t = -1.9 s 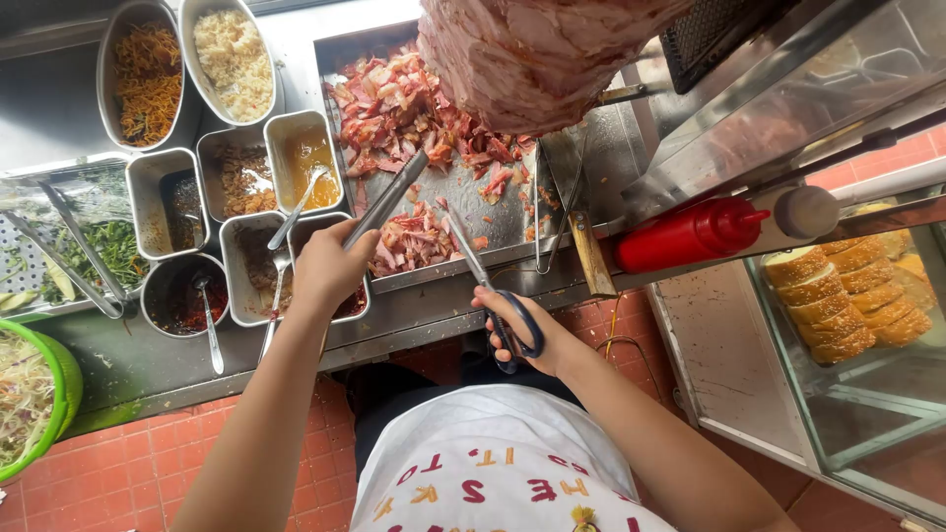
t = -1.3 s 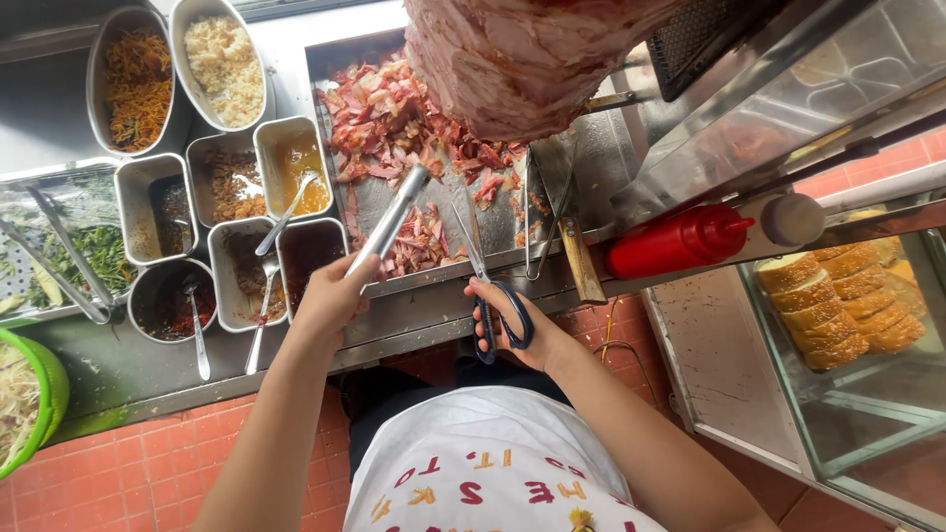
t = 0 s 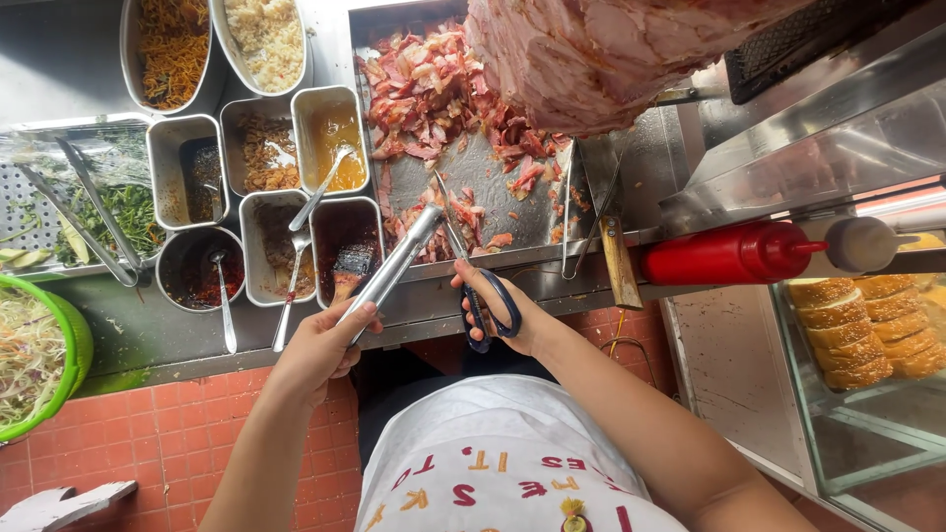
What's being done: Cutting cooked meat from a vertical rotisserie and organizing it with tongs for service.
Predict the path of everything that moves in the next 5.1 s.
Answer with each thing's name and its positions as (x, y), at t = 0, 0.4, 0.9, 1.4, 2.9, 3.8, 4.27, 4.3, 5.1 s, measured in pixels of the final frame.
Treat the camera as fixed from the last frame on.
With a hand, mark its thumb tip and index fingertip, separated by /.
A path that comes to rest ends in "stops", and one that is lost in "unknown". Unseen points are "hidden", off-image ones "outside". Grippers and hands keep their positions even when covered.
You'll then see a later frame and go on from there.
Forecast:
stainless steel tongs: (390, 269) (383, 271) (384, 280) (379, 269) (381, 279) (396, 201) (372, 212) (369, 216) (337, 264)
dark-handled kitchen scissors: (470, 273) (473, 278) (472, 282) (477, 282) (470, 289) (509, 281) (495, 285) (491, 285) (469, 284)
left hand: (369, 306)/(376, 326) (363, 307)/(373, 311) (362, 313)/(371, 325) (357, 305)/(370, 305) (369, 317)/(377, 315) (366, 246)/(368, 199) (355, 250)/(350, 231) (352, 254)/(347, 236) (310, 291)/(320, 307)
right hand: (461, 262)/(456, 290) (458, 274)/(464, 301) (457, 280)/(467, 304) (460, 278)/(473, 303) (454, 284)/(457, 310) (494, 290)/(495, 297) (488, 294)/(482, 304) (486, 294)/(477, 305) (456, 286)/(460, 307)

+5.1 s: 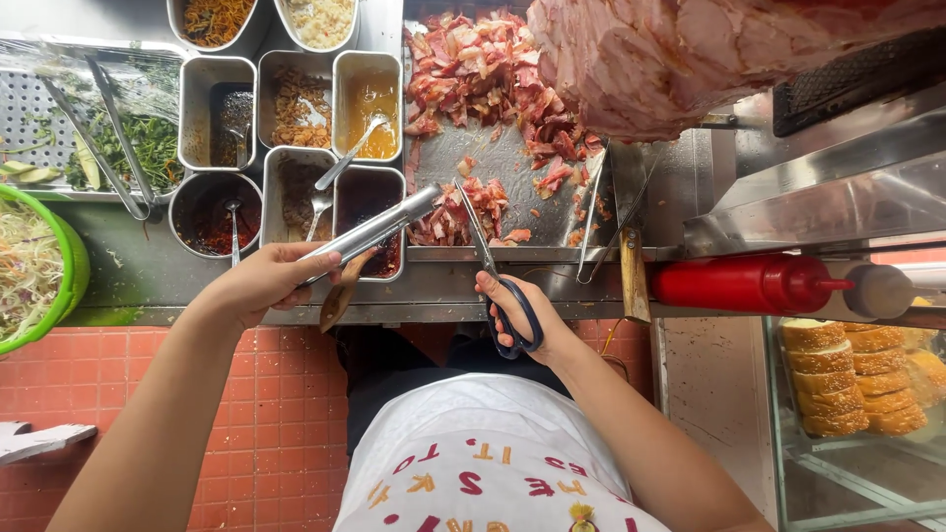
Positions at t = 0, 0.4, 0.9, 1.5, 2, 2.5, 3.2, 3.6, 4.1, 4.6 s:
stainless steel tongs: (367, 233) (366, 237) (369, 243) (395, 169) (400, 151) (395, 223) (394, 247) (398, 259) (394, 253) (393, 251)
dark-handled kitchen scissors: (492, 275) (485, 277) (490, 277) (505, 272) (517, 271) (499, 265) (499, 285) stops
left hand: (336, 255)/(341, 274) (327, 258)/(344, 265) (342, 268)/(351, 269) (374, 197)/(373, 186) (378, 181)/(370, 177) (362, 254)/(367, 274) (359, 280)/(356, 304) (366, 290)/(366, 311) (364, 289)/(365, 309) (368, 290)/(369, 278)
right hand: (482, 275)/(478, 296) (479, 278)/(472, 299) (486, 276)/(477, 298) (495, 277)/(491, 290) (507, 277)/(504, 289) (500, 258)/(478, 276) (491, 282)/(481, 304) (491, 271)/(479, 299) (492, 271)/(478, 301) (492, 280)/(481, 301)

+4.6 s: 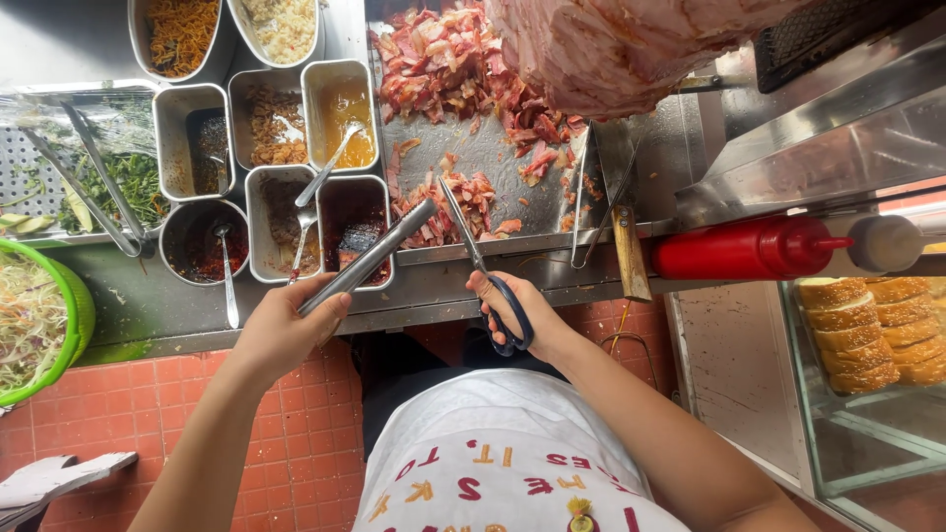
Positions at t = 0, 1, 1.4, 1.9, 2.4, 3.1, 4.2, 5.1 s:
stainless steel tongs: (370, 257) (385, 213) (378, 252) (374, 265) (372, 264) (391, 237) (555, 183) (443, 160)
dark-handled kitchen scissors: (482, 273) (511, 266) (474, 269) (473, 282) (478, 279) (497, 274) (532, 271) (539, 267)
left hand: (348, 300)/(350, 286) (369, 251)/(358, 226) (361, 297)/(357, 277) (358, 308)/(353, 287) (356, 308)/(350, 285) (374, 285)/(365, 259) (529, 225)/(523, 190) (423, 193)/(413, 171)
right hand: (475, 274)/(469, 295) (503, 268)/(492, 282) (467, 270)/(460, 291) (459, 281)/(471, 307) (469, 273)/(466, 300) (490, 271)/(483, 297) (524, 270)/(512, 285) (529, 271)/(518, 283)

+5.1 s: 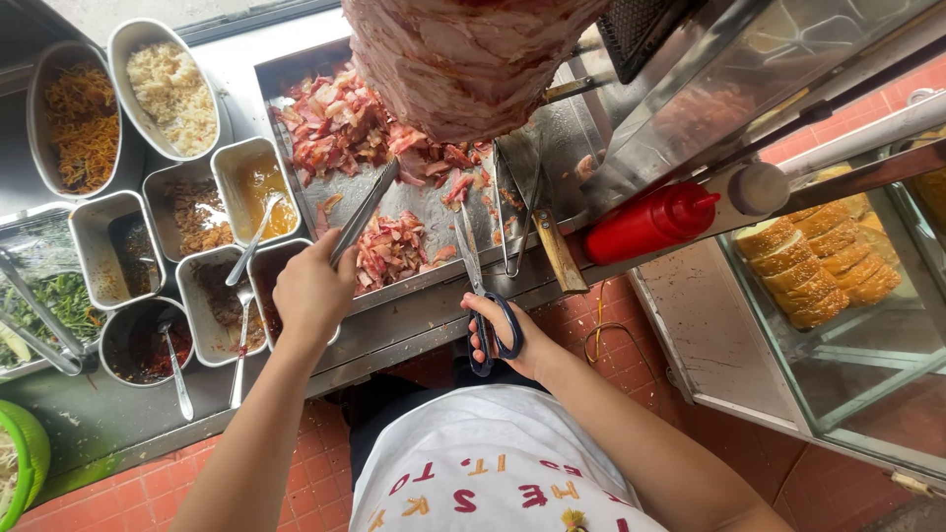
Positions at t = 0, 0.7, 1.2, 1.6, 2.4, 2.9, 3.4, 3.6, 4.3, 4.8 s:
stainless steel tongs: (362, 216) (339, 297) (339, 318) (339, 320) (331, 298) (353, 206) (337, 232) (330, 284) (322, 326) (328, 336)
dark-handled kitchen scissors: (479, 291) (412, 301) (409, 308) (413, 312) (450, 295) (478, 299) (457, 299) (427, 293) (414, 311) (419, 319)
left hand: (349, 251)/(337, 233) (331, 340)/(332, 326) (335, 356)/(337, 344) (336, 359)/(339, 347) (327, 351)/(296, 322) (350, 236)/(329, 229) (325, 271)/(331, 263) (315, 330)/(323, 317) (315, 371)/(324, 360) (319, 374)/(329, 367)
right hand: (469, 297)/(465, 311) (401, 301)/(397, 322) (396, 302)/(403, 329) (392, 309)/(408, 332) (441, 299)/(439, 315) (465, 305)/(467, 318) (441, 307)/(442, 316) (413, 301)/(413, 313) (402, 313)/(410, 334) (401, 322)/(420, 344)

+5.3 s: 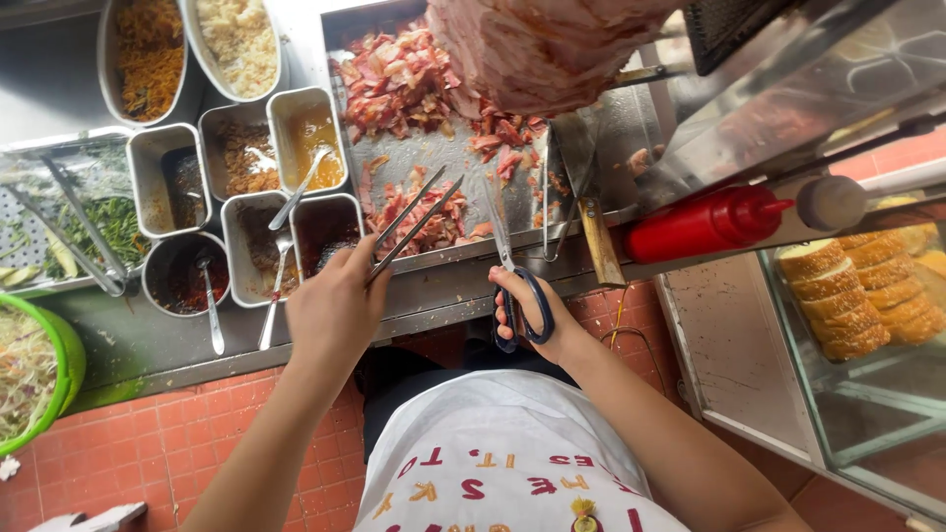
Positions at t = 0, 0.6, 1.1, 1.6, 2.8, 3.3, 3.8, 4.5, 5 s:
stainless steel tongs: (406, 228) (461, 201) (415, 230) (355, 278) (429, 177) (433, 174) (403, 248) (368, 285) (443, 212)
dark-handled kitchen scissors: (508, 267) (543, 276) (504, 271) (454, 282) (533, 275) (501, 262) (470, 267) (437, 276) (526, 270)
left hand: (387, 271)/(371, 238) (449, 226)/(441, 216) (392, 265)/(394, 251) (333, 317)/(341, 306) (416, 208)/(407, 196) (424, 200)/(413, 182) (394, 293)/(394, 281) (369, 329)/(366, 315) (432, 247)/(420, 237)
right hand: (497, 270)/(494, 284) (530, 277)/(526, 288) (492, 271)/(485, 287) (438, 285)/(456, 308) (518, 280)/(516, 285) (486, 262)/(486, 277) (457, 267)/(453, 284) (419, 273)/(433, 297) (495, 293)/(507, 272)

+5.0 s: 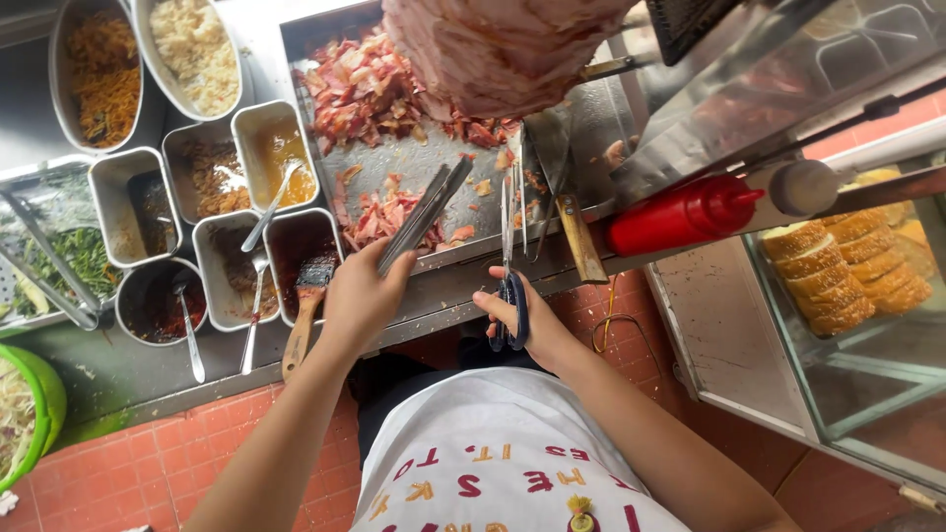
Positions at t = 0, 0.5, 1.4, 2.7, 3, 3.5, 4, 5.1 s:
stainless steel tongs: (420, 219) (434, 185) (311, 290) (302, 287) (304, 284) (301, 286) (392, 187) (388, 194)
dark-handled kitchen scissors: (508, 270) (515, 267) (435, 285) (439, 290) (439, 293) (440, 289) (496, 278) (489, 275)
left hand: (411, 255)/(399, 246) (425, 215)/(425, 210) (289, 326)/(303, 336) (267, 323)/(282, 329) (271, 322)/(283, 334) (277, 323)/(290, 318) (380, 226)/(361, 200) (378, 229)/(382, 219)
right hand: (479, 296)/(490, 273) (495, 291)/(494, 278) (421, 295)/(424, 305) (426, 301)/(436, 315) (425, 299)/(434, 314) (428, 302)/(434, 308) (488, 286)/(483, 294) (477, 282)/(475, 289)

